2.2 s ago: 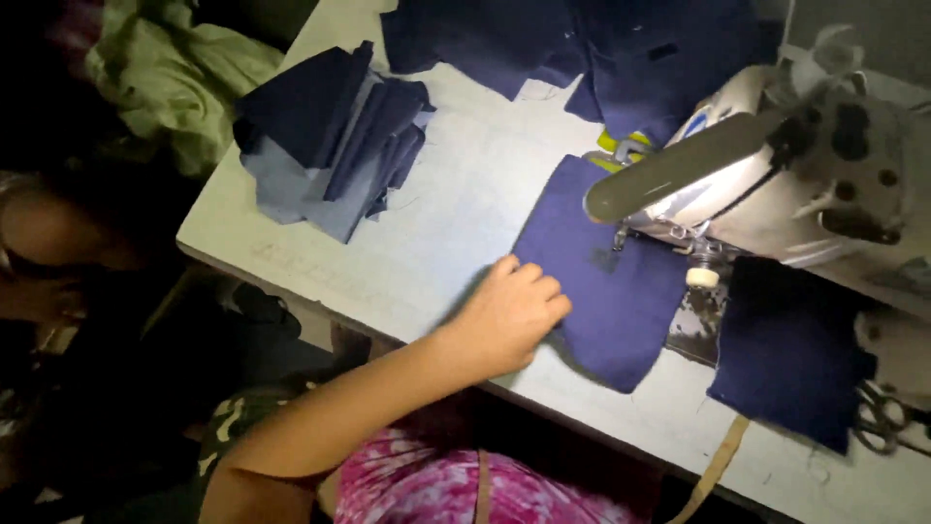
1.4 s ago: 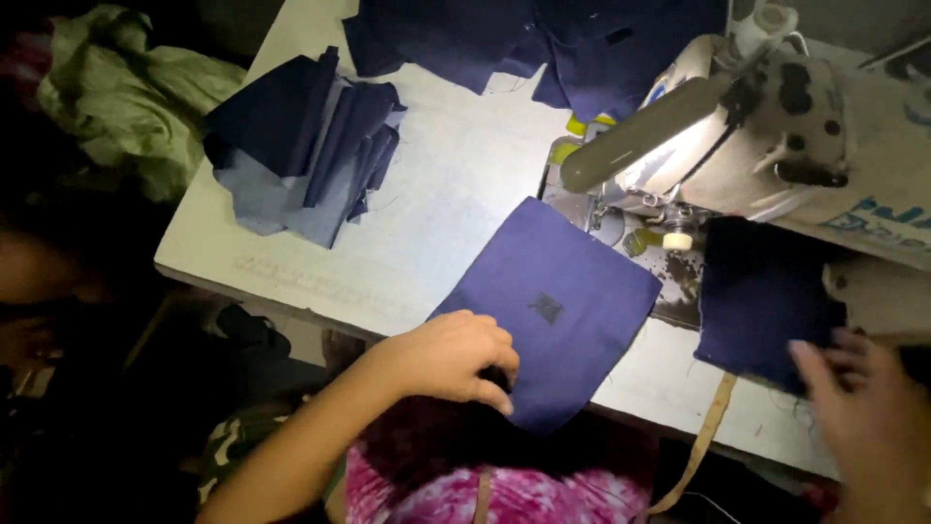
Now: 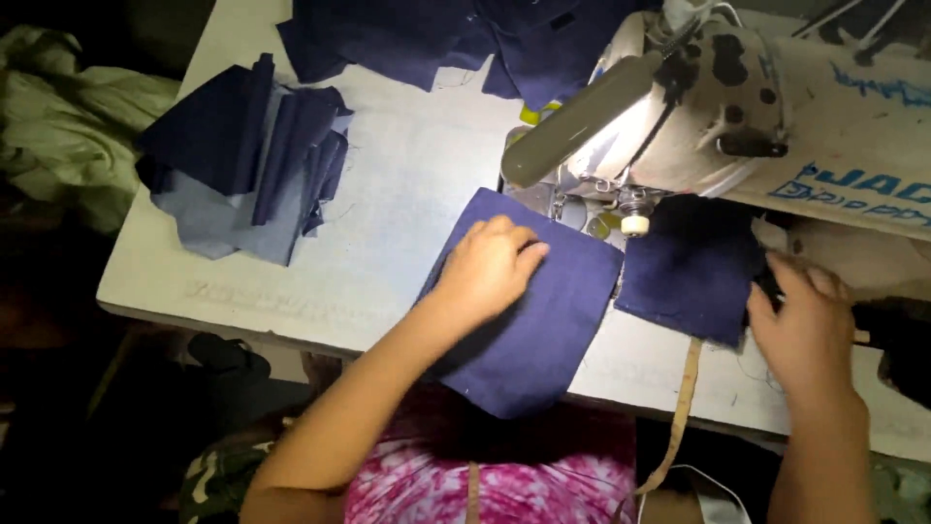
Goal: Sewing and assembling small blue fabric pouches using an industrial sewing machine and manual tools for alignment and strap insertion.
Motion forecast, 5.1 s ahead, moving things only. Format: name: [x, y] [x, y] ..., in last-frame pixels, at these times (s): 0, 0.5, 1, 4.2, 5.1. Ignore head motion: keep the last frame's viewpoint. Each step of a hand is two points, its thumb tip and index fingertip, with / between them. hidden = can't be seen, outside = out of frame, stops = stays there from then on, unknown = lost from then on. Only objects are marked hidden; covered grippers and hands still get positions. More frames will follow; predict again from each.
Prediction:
blue fabric pouch panel with velcro patch: [521, 306] [514, 291] [509, 292] [429, 332] [459, 332]
blue fabric flap with black tab: [691, 269] [691, 269] [691, 269] [341, 238] [412, 244]
metal scissors: [768, 285] [690, 285] [605, 285] hidden hidden
left hand: [543, 245]/[533, 242] [506, 203]/[544, 243] [492, 211]/[537, 244] [385, 345]/[395, 343] [443, 370]/[447, 338]

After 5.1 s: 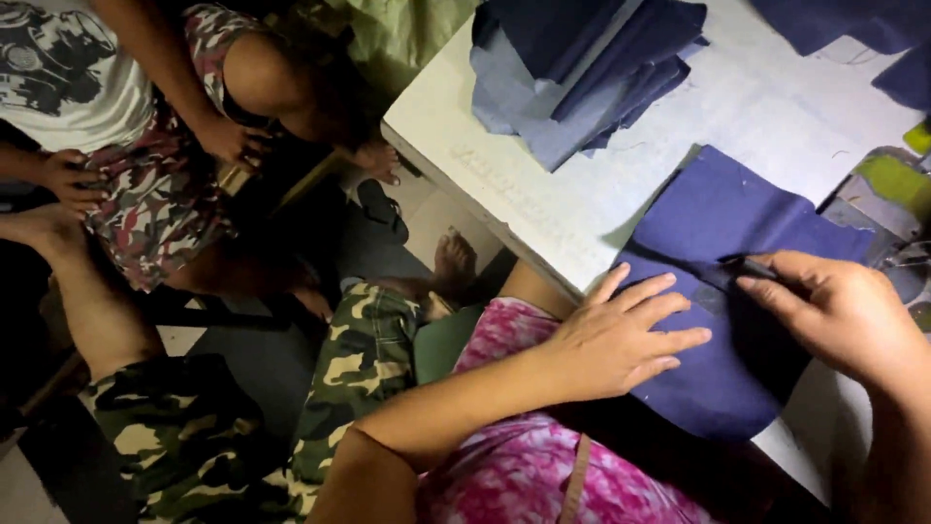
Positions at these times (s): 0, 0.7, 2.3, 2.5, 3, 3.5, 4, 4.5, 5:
blue fabric pouch panel with velcro patch: [720, 338] [710, 345] [716, 312] [719, 313] [723, 314] [721, 314] [709, 317] stops
blue fabric flap with black tab: [745, 226] [751, 251] [729, 204] [730, 206] [718, 204] stops
tan measuring tape: hidden hidden hidden [865, 357] [827, 339] [788, 321] [747, 302] [739, 287] [733, 344]
left hand: [673, 361]/[703, 335] [676, 365]/[689, 338] [727, 271]/[741, 286] [729, 225]/[764, 232] [759, 362]/[802, 302] [685, 406]/[696, 364] [691, 313]/[718, 298] [701, 311]/[731, 278] [703, 293]/[736, 278]
right hand: [750, 285]/[746, 271] [725, 350]/[707, 303] [794, 361]/[805, 330] [900, 384]/[895, 363] unknown

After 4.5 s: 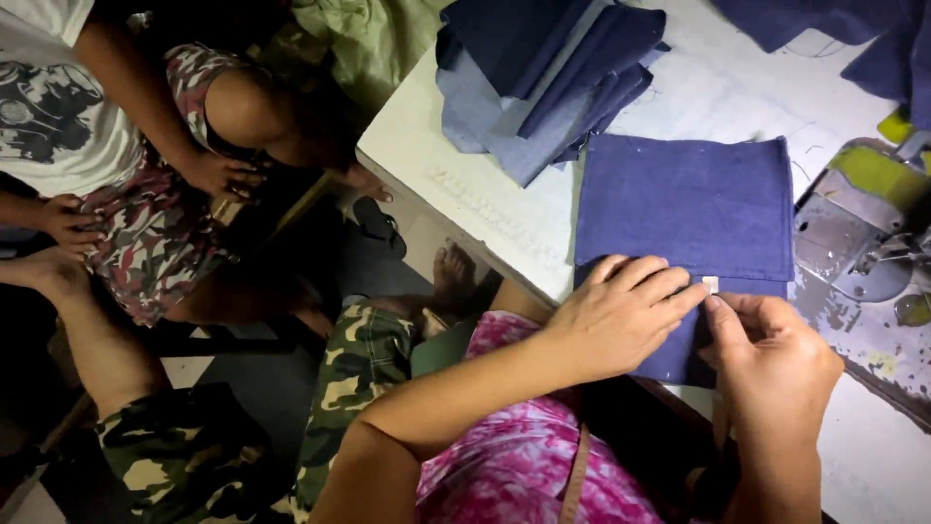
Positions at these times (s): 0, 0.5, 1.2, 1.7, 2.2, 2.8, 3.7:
tan measuring tape: [713, 294] [711, 352] [718, 364] [718, 340] [706, 373] [701, 343] [696, 362]
left hand: [676, 321]/[703, 286] [677, 302]/[709, 285] [711, 301]/[703, 319] [696, 298]/[708, 274] [675, 275]/[682, 277] [658, 299]/[713, 295] [708, 363]/[705, 284]
right hand: [715, 302]/[718, 307] [690, 428]/[701, 399] [683, 393]/[732, 375] [694, 402]/[728, 371] [743, 409]/[739, 387] [707, 395]/[700, 357] [676, 435]/[682, 403]

